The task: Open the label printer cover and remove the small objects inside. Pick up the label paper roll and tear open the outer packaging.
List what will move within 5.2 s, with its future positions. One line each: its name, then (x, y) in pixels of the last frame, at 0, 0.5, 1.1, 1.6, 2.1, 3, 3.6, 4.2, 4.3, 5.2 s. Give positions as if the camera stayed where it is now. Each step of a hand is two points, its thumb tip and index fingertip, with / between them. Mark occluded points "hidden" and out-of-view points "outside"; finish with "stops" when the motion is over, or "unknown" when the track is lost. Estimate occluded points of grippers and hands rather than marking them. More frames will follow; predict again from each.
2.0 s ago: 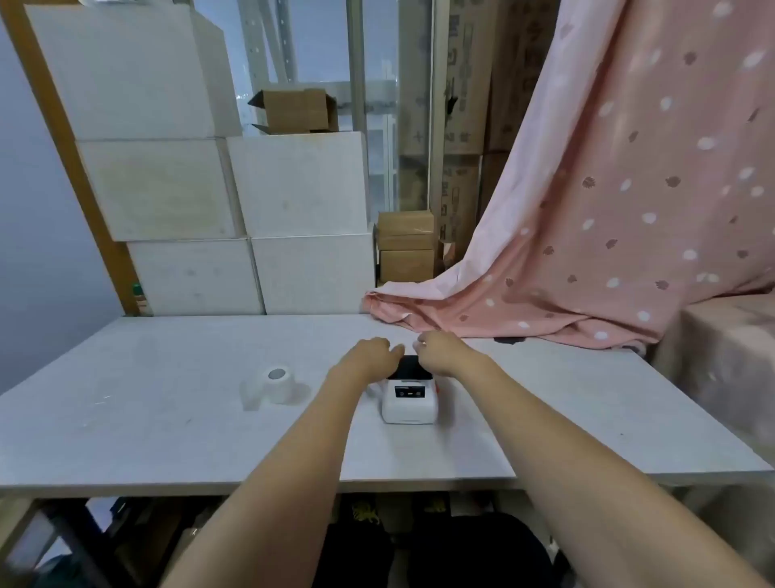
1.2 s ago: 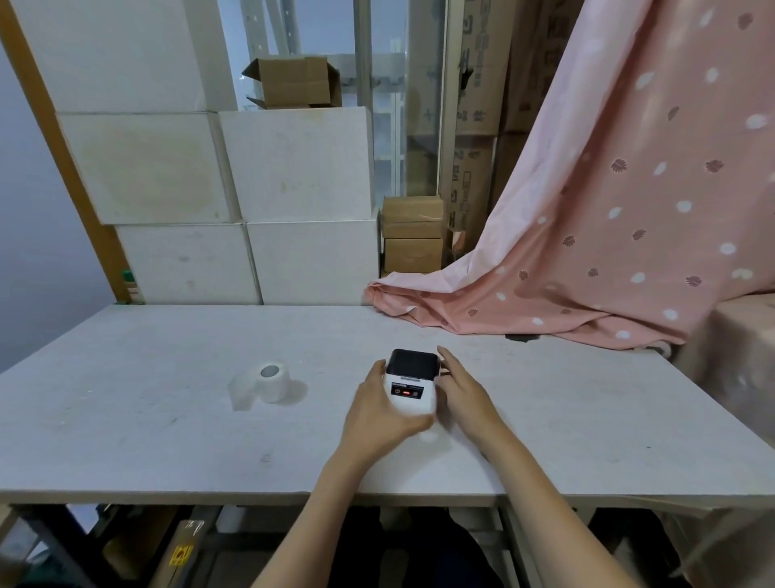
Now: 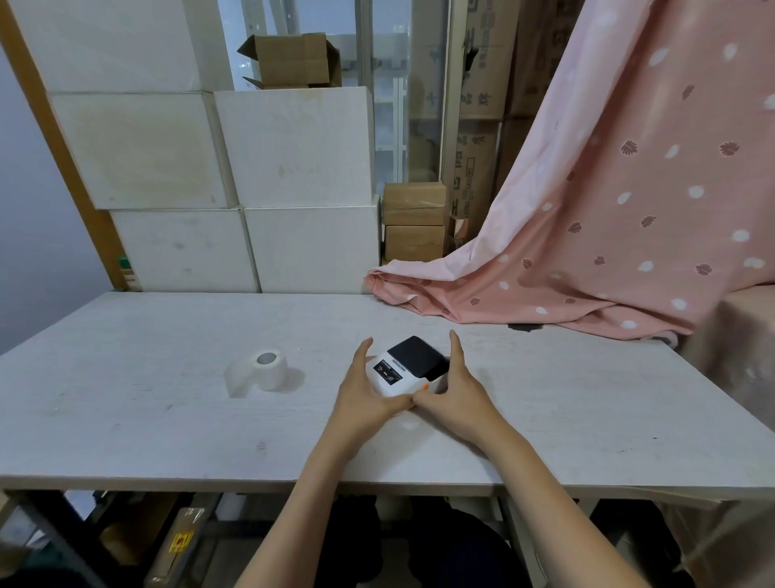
white label printer with black lid: (408, 370) (410, 369) (406, 371) (409, 371) (423, 378) (443, 386) (438, 386) (436, 383) stops
small white cylindrical paper core: hidden hidden hidden hidden hidden hidden hidden (488, 352) (501, 363) (508, 376)
left hand: (420, 395)/(372, 335) (414, 396)/(379, 353) (424, 398)/(375, 336) (419, 397)/(380, 345) (428, 388)/(399, 345) (448, 421)/(432, 367) (445, 423)/(417, 377) (444, 419)/(420, 373) (445, 418)/(422, 371) (411, 367)/(395, 348)
right hand: (407, 391)/(454, 328) (414, 388)/(459, 325) (416, 399)/(408, 333) (435, 381)/(417, 338) (458, 347)/(451, 349) (443, 363)/(433, 364) (437, 364)/(432, 362) (495, 360)/(516, 366) (499, 365)/(526, 376) (438, 365)/(481, 335)

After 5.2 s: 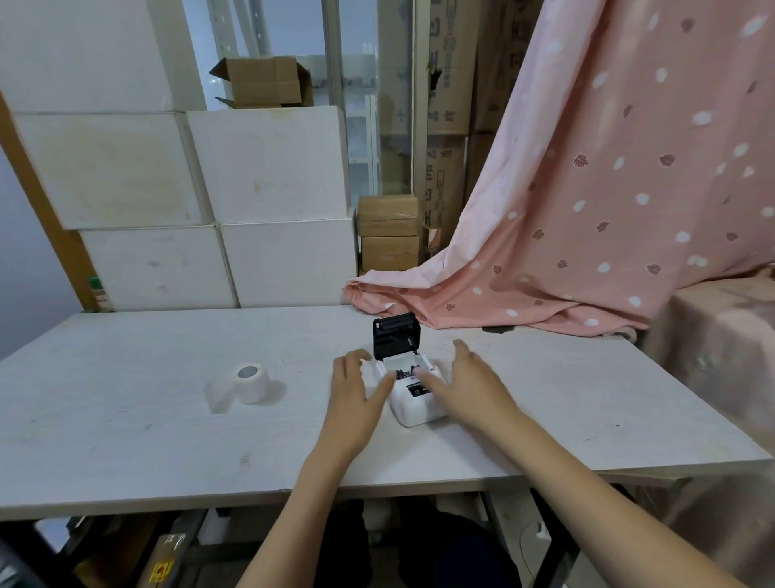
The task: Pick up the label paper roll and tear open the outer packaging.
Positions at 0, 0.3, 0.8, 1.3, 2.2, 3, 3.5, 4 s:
white label printer with black lid: (409, 386) (401, 374) (387, 388) (381, 386) (389, 386) stops
white label paper roll: (252, 382) (252, 382) (252, 382) (252, 382) (244, 377) (240, 369) (310, 338) (379, 323)
left hand: (391, 372)/(374, 355) (364, 400)/(346, 346) (373, 414)/(350, 357) (362, 423)/(343, 368) (215, 364)/(232, 373) (219, 362)/(251, 374) (294, 311)/(308, 321) (388, 317)/(376, 331)
right hand: (416, 369)/(456, 339) (381, 407)/(444, 341) (414, 419)/(403, 342) (404, 416)/(403, 350) (239, 390)/(261, 361) (225, 382)/(241, 354) (328, 330)/(318, 290) (367, 330)/(385, 318)

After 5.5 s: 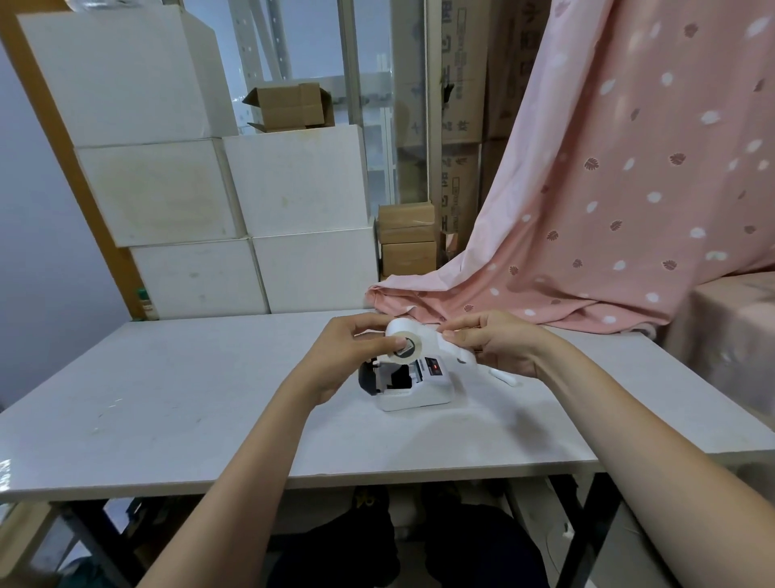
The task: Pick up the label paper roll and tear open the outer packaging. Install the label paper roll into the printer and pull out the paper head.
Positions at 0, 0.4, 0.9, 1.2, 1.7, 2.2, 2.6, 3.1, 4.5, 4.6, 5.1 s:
white label paper roll: (404, 341) (410, 327) (405, 302) (407, 302) (405, 298) (418, 313) (407, 357) (406, 361) (402, 375) stops
left hand: (403, 343)/(405, 326) (412, 326)/(409, 311) (412, 304)/(409, 291) (409, 298)/(410, 290) (406, 296)/(408, 288) (402, 369)/(405, 355) (400, 390)/(393, 364) (400, 390)/(399, 375) (400, 391)/(391, 374) (402, 399)/(391, 384) (401, 393)/(390, 351)
right hand: (445, 340)/(434, 335) (427, 341)/(419, 342) (423, 300)/(416, 292) (415, 308)/(415, 292) (418, 299)/(413, 278) (419, 315)/(415, 298) (406, 357)/(398, 341) (407, 359)/(396, 343) (405, 368)/(390, 363) (406, 370)/(391, 364) (414, 369)/(398, 352)

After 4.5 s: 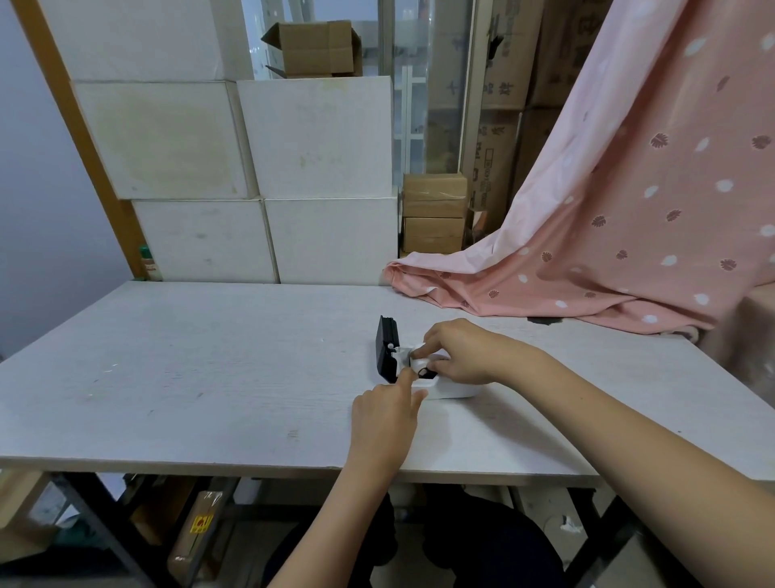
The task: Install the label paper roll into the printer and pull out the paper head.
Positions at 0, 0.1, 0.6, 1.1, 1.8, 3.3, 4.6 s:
white label paper roll: (423, 364) (422, 364) (426, 359) (427, 359) (427, 360) (440, 363) hidden
left hand: (421, 381)/(411, 362) (422, 391)/(410, 372) (423, 384)/(413, 338) (423, 389)/(421, 346) (398, 372)/(397, 369) (427, 360)/(413, 326) (437, 352)/(412, 333)
right hand: (428, 357)/(410, 349) (428, 359)/(411, 351) (439, 359)/(421, 338) (472, 334)/(454, 317) (467, 352)/(468, 353) (488, 365)/(490, 360) (488, 367)/(472, 355)

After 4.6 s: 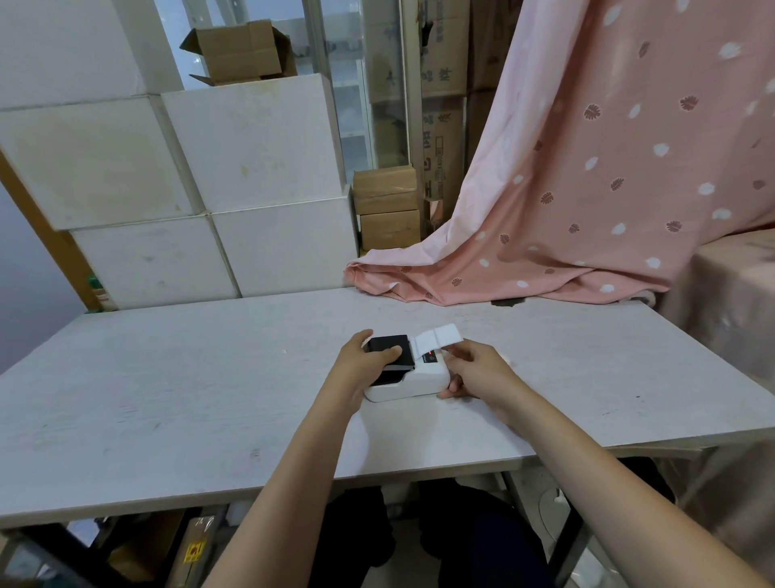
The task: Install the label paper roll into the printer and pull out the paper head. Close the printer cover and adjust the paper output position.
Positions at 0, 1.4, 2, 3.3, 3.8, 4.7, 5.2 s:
white label printer with black lid: (406, 372) (372, 373) (386, 367) stops
left hand: (397, 349)/(374, 332) (337, 365)/(339, 362) (355, 362)/(367, 342) (364, 360)/(379, 340) stops
right hand: (450, 357)/(435, 346) (410, 379)/(408, 389) (403, 361)/(381, 344) (402, 362)/(386, 342) stops

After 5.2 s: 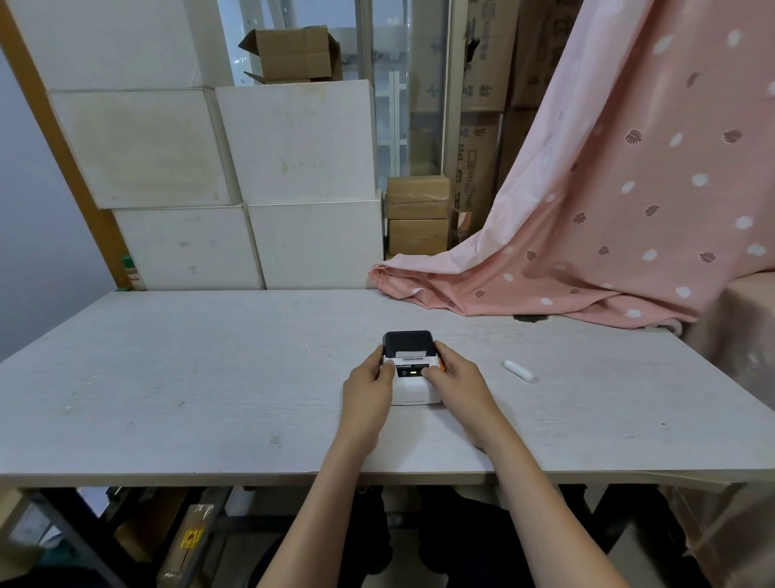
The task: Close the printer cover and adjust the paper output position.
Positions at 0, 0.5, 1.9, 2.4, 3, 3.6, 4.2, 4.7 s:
right hand: (425, 371)/(407, 344) (425, 370)/(407, 342) (426, 372)/(409, 343) (426, 370)/(407, 344) (426, 370)/(407, 343) (422, 364)/(409, 340) (411, 359)/(409, 344) (413, 358)/(412, 343)

